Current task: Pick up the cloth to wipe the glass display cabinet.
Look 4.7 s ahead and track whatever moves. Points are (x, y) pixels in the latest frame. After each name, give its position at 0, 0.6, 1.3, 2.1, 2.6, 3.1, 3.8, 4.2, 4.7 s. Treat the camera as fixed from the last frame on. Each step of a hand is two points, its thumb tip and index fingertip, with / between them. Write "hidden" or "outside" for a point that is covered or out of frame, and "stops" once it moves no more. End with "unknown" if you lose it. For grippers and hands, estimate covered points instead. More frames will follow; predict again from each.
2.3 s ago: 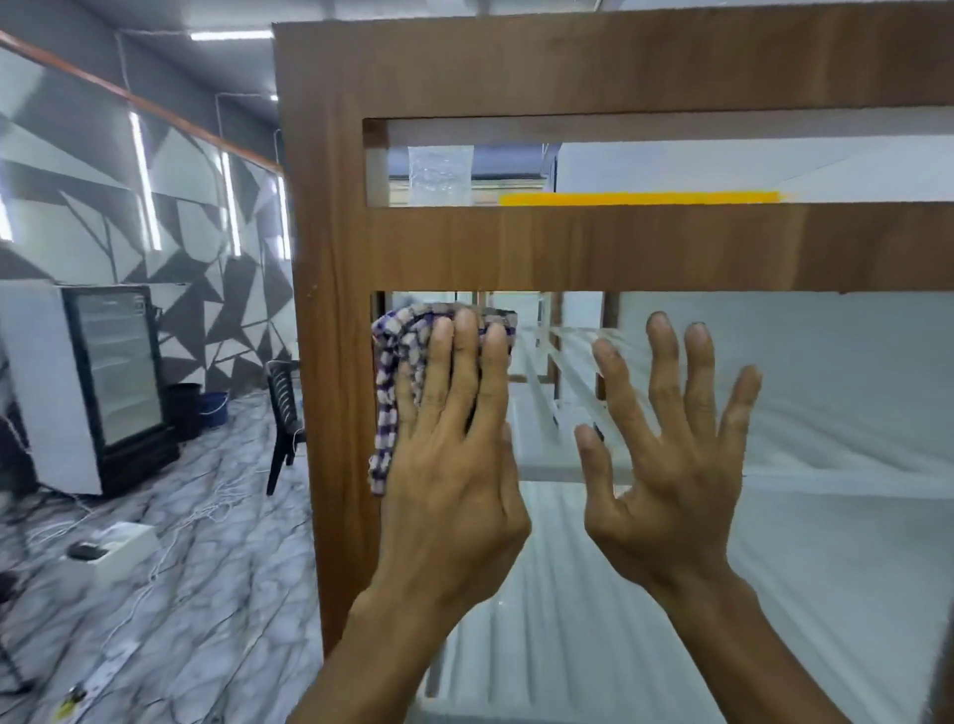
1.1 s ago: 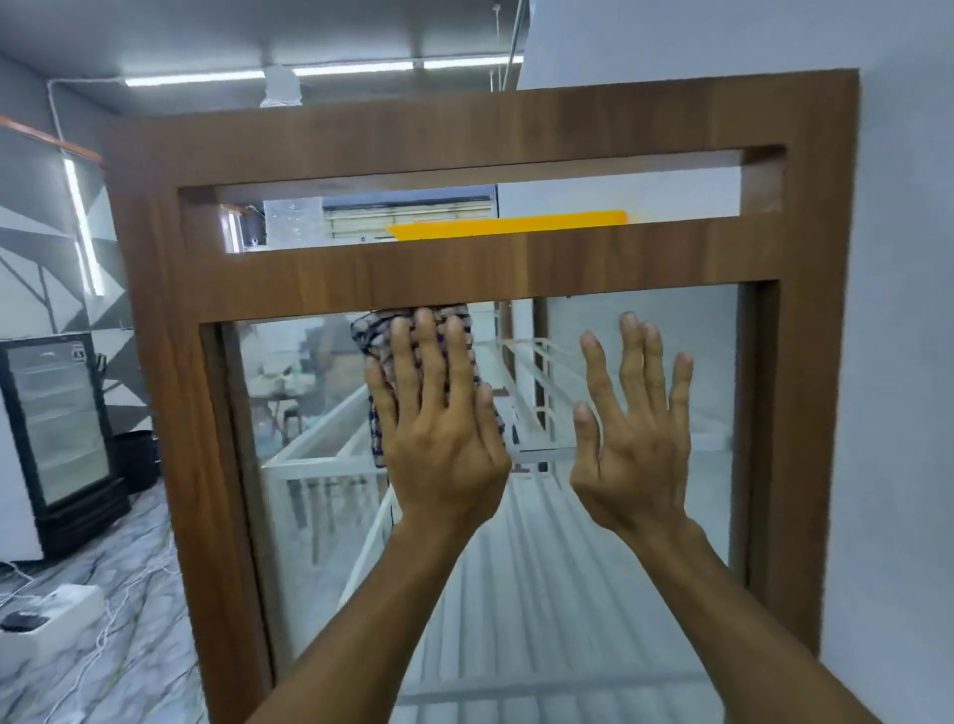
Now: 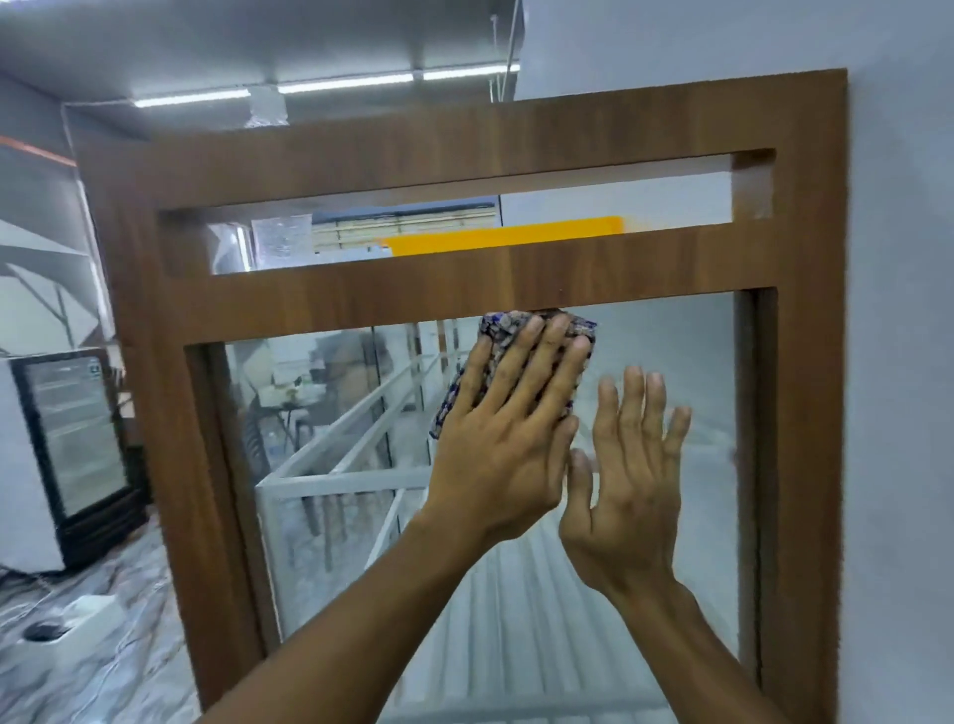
blue and white checkered cloth: (514, 370) (263, 411) (395, 404) (690, 420) (512, 461) (275, 496) (451, 520) (568, 503) (683, 554)
left hand: (565, 406)/(568, 334) (330, 429)/(280, 363) (463, 432)/(428, 355) (750, 471)/(761, 393) (576, 494)/(567, 421) (337, 502)/(293, 444) (518, 540)/(497, 478) (631, 531)/(632, 466) (727, 596)/(761, 537)
right hand: (586, 441)/(614, 376) (434, 449)/(452, 375) (499, 465)/(504, 386) (708, 591)/(764, 509) (574, 552)/(596, 481) (413, 572)/(421, 505) (551, 582)/(581, 517) (648, 590)/(696, 537) (679, 695)/(720, 625)

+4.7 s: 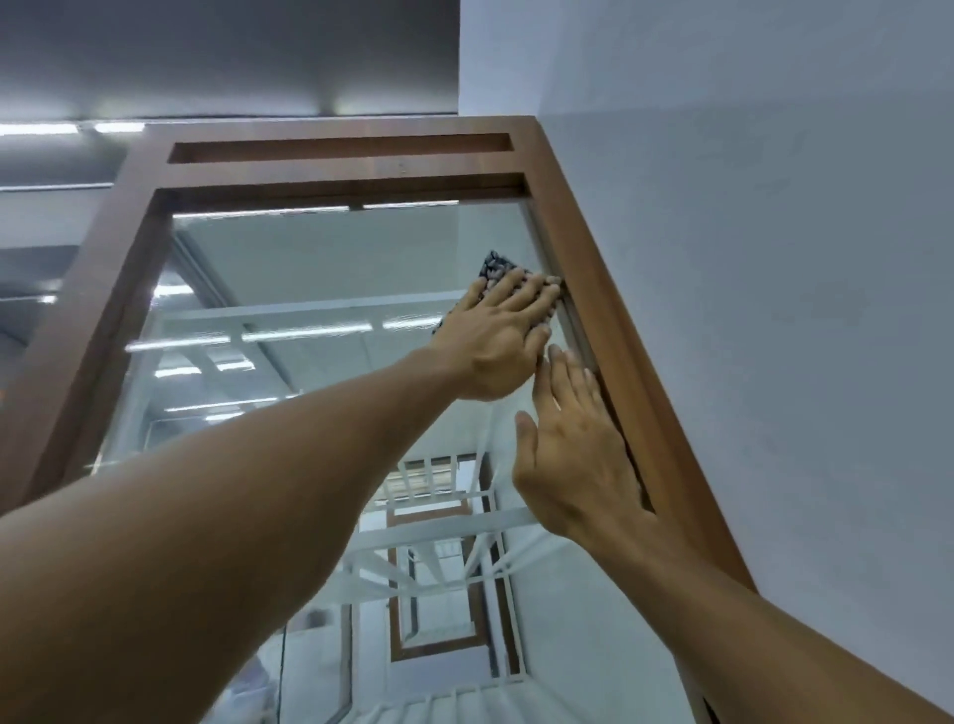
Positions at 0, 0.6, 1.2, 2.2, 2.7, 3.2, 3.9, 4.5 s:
blue and white checkered cloth: (504, 299) (315, 323) (177, 360) (515, 322) (359, 358) (154, 366) (327, 397) (492, 364)
left hand: (546, 323)/(554, 274) (358, 337)/(357, 285) (231, 358)/(213, 300) (568, 344)/(564, 290) (401, 381)/(402, 319) (206, 365)/(193, 307) (382, 413)/(367, 344) (539, 385)/(535, 324)
right hand: (524, 409)/(545, 344) (349, 390)/(371, 324) (300, 391)/(323, 328) (533, 462)/(562, 388) (400, 454)/(422, 379) (244, 431)/(267, 360) (421, 453)/(459, 379) (536, 516)/(566, 435)

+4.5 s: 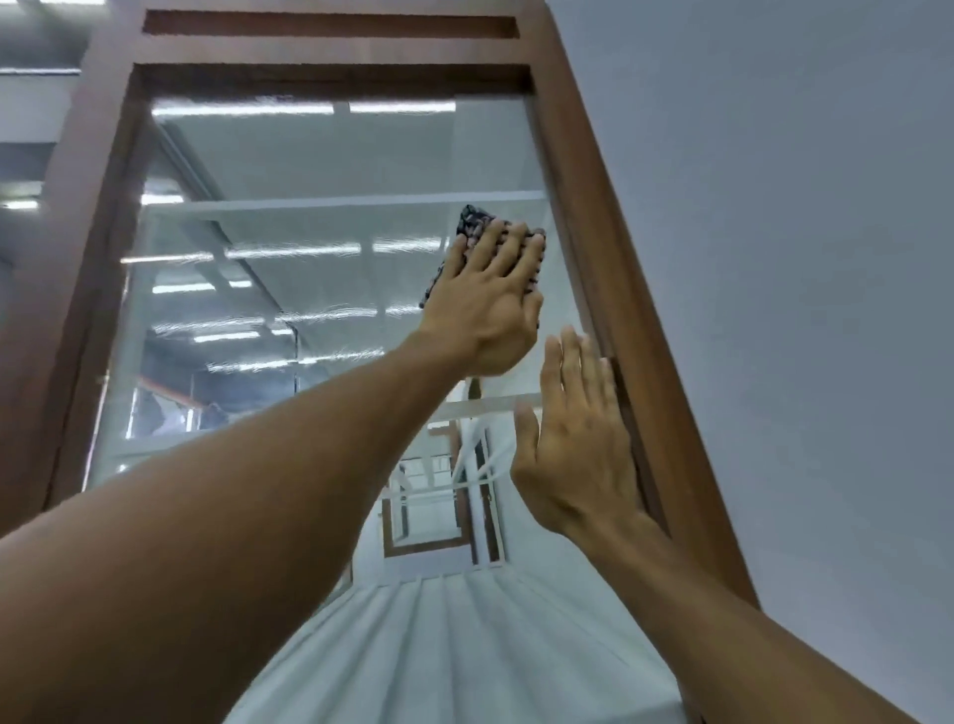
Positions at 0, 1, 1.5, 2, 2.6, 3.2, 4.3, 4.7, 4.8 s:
blue and white checkered cloth: (489, 264) (184, 327) (310, 329) (535, 321) (333, 374) (144, 444) (407, 439) (245, 463) (192, 471)
left hand: (532, 285)/(532, 226) (233, 342)/(222, 271) (362, 341)/(343, 274) (588, 345)/(577, 280) (381, 403)/(378, 326) (223, 451)/(189, 369) (459, 479)/(461, 399) (296, 487)/(290, 404) (249, 494)/(243, 409)
right hand: (524, 397)/(555, 330) (294, 405)/(311, 330) (429, 398)/(453, 328) (544, 485)/(585, 416) (428, 469)/(450, 392) (321, 489)/(334, 401) (509, 561)/(527, 478) (328, 517)/(337, 436) (286, 514)/(298, 432)

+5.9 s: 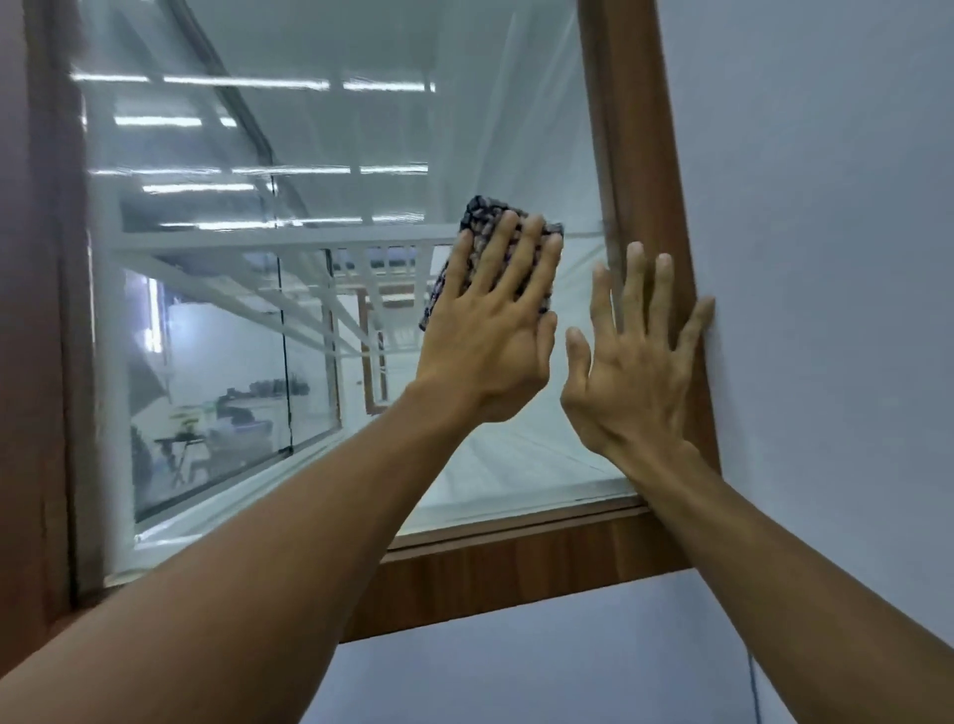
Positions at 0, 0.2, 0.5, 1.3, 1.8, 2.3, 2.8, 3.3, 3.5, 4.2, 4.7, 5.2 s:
blue and white checkered cloth: (496, 266) (562, 283) (561, 325) (157, 358) (386, 341) (573, 343) (589, 428) (558, 458) (486, 466) (146, 503) (128, 488) (187, 311)
left hand: (547, 306)/(545, 229) (612, 325)/(613, 249) (611, 380)/(621, 303) (229, 377)/(186, 293) (444, 378)/(426, 299) (627, 390)/(629, 314) (631, 500)/(651, 430) (589, 533)/(630, 483) (521, 543)/(559, 481) (201, 571)/(209, 473) (214, 509)/(159, 426) (273, 321)/(228, 242)
right hand: (580, 323)/(616, 258) (618, 381)/(654, 317) (621, 405)/(657, 334) (337, 362)/(338, 283) (477, 367)/(487, 298) (637, 443)/(684, 380) (642, 507)/(687, 444) (608, 519)/(657, 455) (544, 527)/(584, 452) (261, 561)/(266, 459) (267, 509)/(272, 414) (379, 341)/(374, 264)

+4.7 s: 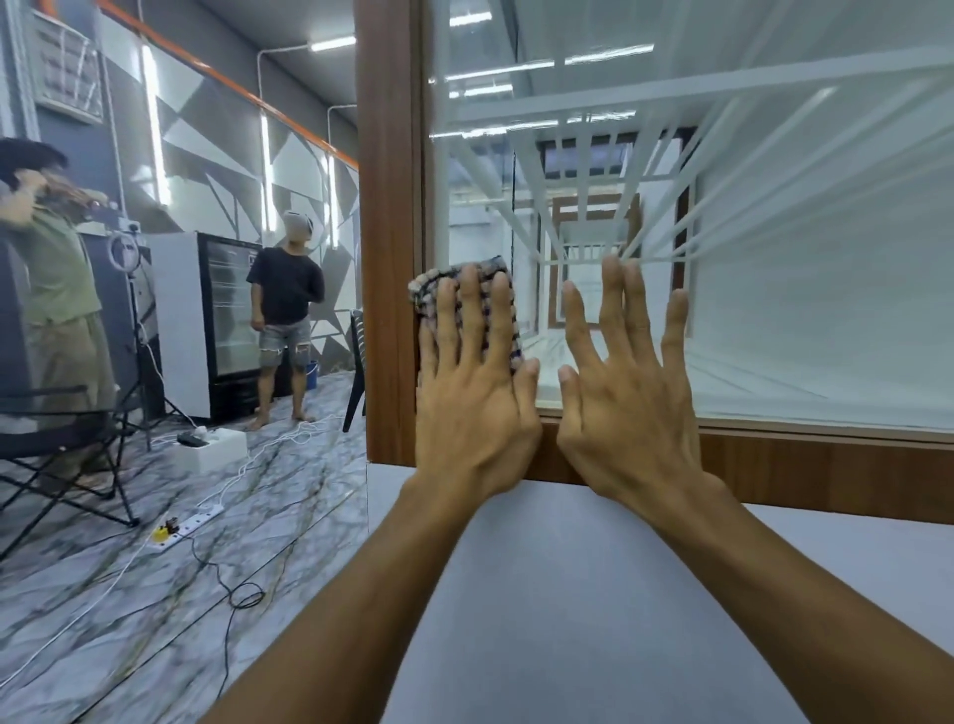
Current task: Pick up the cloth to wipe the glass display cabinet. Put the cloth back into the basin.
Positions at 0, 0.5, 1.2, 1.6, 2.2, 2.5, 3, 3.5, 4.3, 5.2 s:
blue and white checkered cloth: (467, 324) (520, 170) outside (711, 350) (467, 214) outside outside (417, 137) (109, 378) (317, 326)
left hand: (525, 354)/(489, 277) (593, 182)/(560, 97) outside (752, 428)/(802, 355) (520, 244)/(492, 163) outside outside (429, 127)/(431, 138) (104, 375)/(84, 388) (315, 327)/(308, 328)
right hand: (568, 362)/(579, 277) (702, 206)/(712, 114) outside (777, 431)/(827, 349) (532, 253)/(528, 179) (551, 56)/outside outside (468, 134)/(442, 116) (185, 370)/(189, 391) (348, 331)/(347, 341)

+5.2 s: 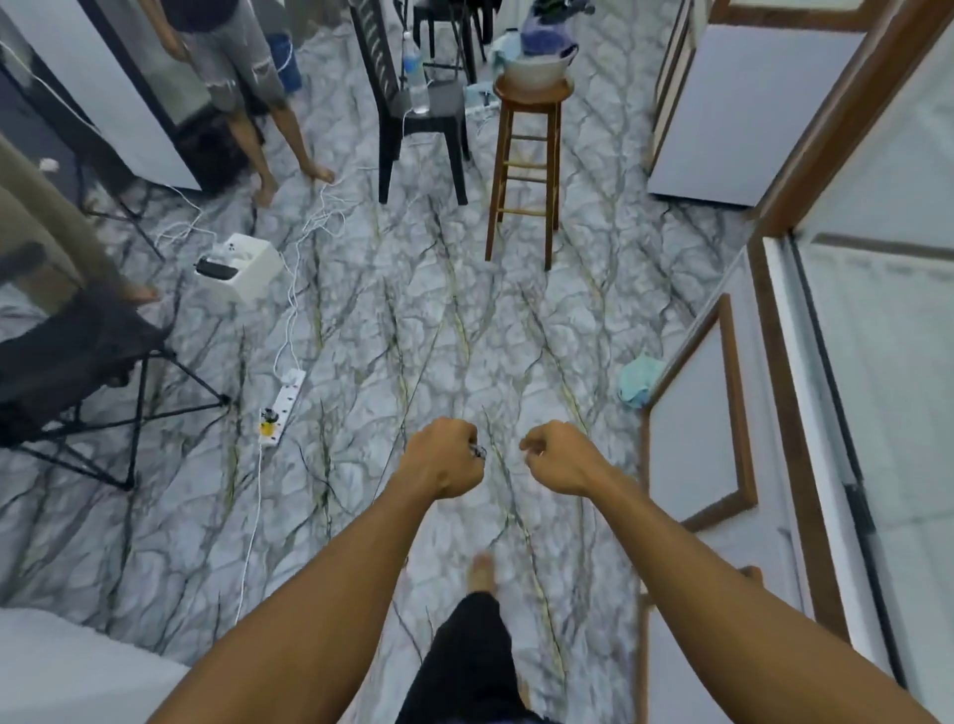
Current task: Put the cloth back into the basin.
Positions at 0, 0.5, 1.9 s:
blue and white checkered cloth: (474, 449) (489, 223) (541, 53)
left hand: (471, 453)/(460, 463) (490, 228)/(480, 225) (545, 56)/(540, 48)
right hand: (536, 459)/(524, 451) (522, 242)/(516, 246) (546, 58)/(547, 51)

